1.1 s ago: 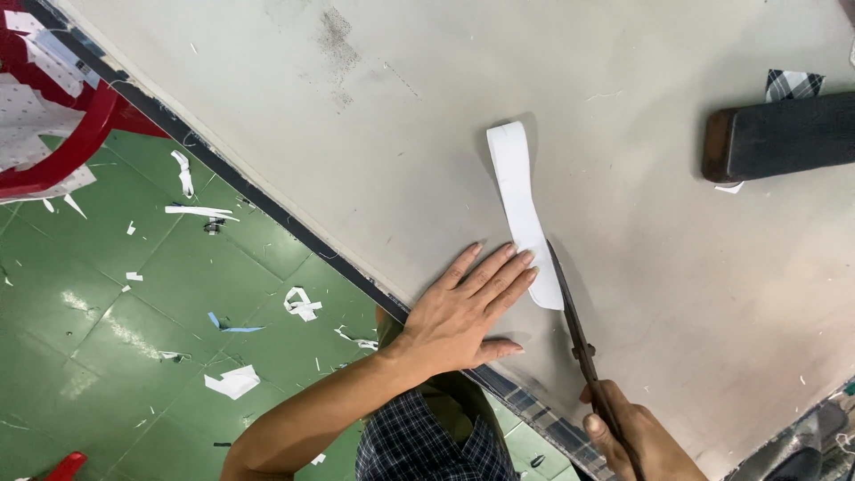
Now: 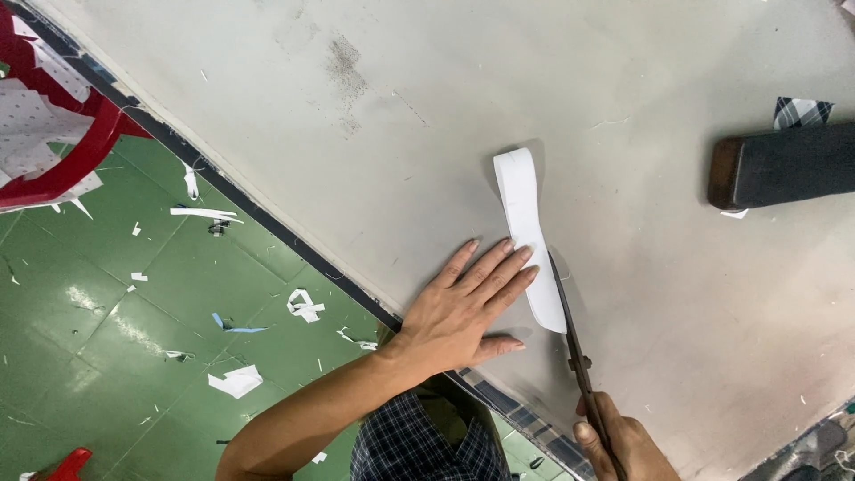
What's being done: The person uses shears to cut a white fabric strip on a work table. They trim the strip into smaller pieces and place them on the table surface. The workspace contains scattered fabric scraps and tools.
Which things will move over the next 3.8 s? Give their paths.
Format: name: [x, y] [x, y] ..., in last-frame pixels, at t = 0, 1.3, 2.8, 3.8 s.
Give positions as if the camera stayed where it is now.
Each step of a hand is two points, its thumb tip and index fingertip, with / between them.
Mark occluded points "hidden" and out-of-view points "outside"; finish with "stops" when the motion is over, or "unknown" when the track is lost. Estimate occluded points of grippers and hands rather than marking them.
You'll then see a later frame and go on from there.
large dark metal shears: [578, 362] [573, 345] [660, 275] [722, 277]
folded white fabric strip: [526, 238] [526, 238] [526, 238] [459, 168]
left hand: [526, 347]/[537, 268] [526, 345]/[532, 262] [529, 359]/[553, 290] [461, 109]/[451, 45]
right hand: [574, 418]/[576, 423] [566, 401]/[567, 414] [623, 336]/[673, 311] [535, 283]/[563, 212]

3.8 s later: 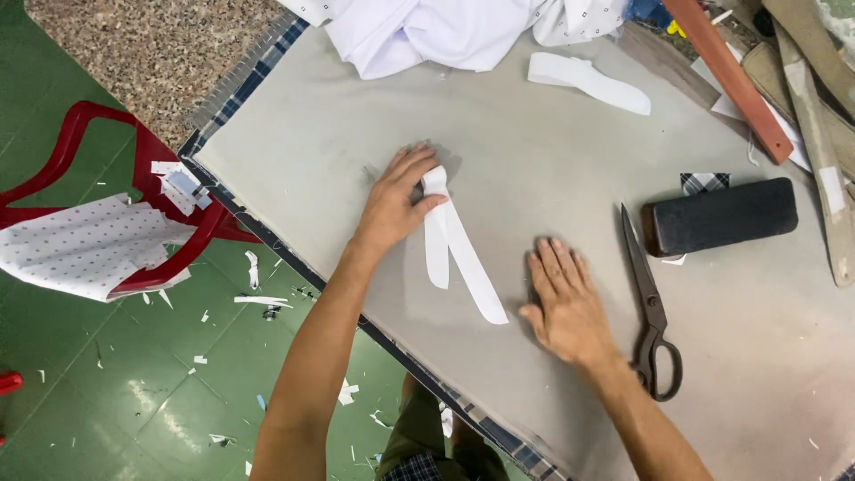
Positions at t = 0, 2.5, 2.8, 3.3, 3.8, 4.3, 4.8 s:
large dark metal shears: [651, 302] [539, 421] [519, 402] [526, 405] [526, 406] [634, 349] [638, 331]
folded white fabric strip: [454, 238] [461, 277] [461, 277] [461, 277] [461, 277] [466, 290] [483, 325]
left hand: [449, 198]/[438, 161] [473, 345]/[466, 303] [474, 345]/[467, 302] [469, 343]/[465, 301] [472, 345]/[468, 302] [475, 330]/[459, 269] [521, 405]/[509, 341]
right hand: [513, 317]/[529, 263] [560, 469]/[541, 471] [528, 464]/[526, 457] [522, 463]/[532, 453] [520, 461]/[525, 460] [603, 400]/[646, 385] [620, 405]/[643, 377]

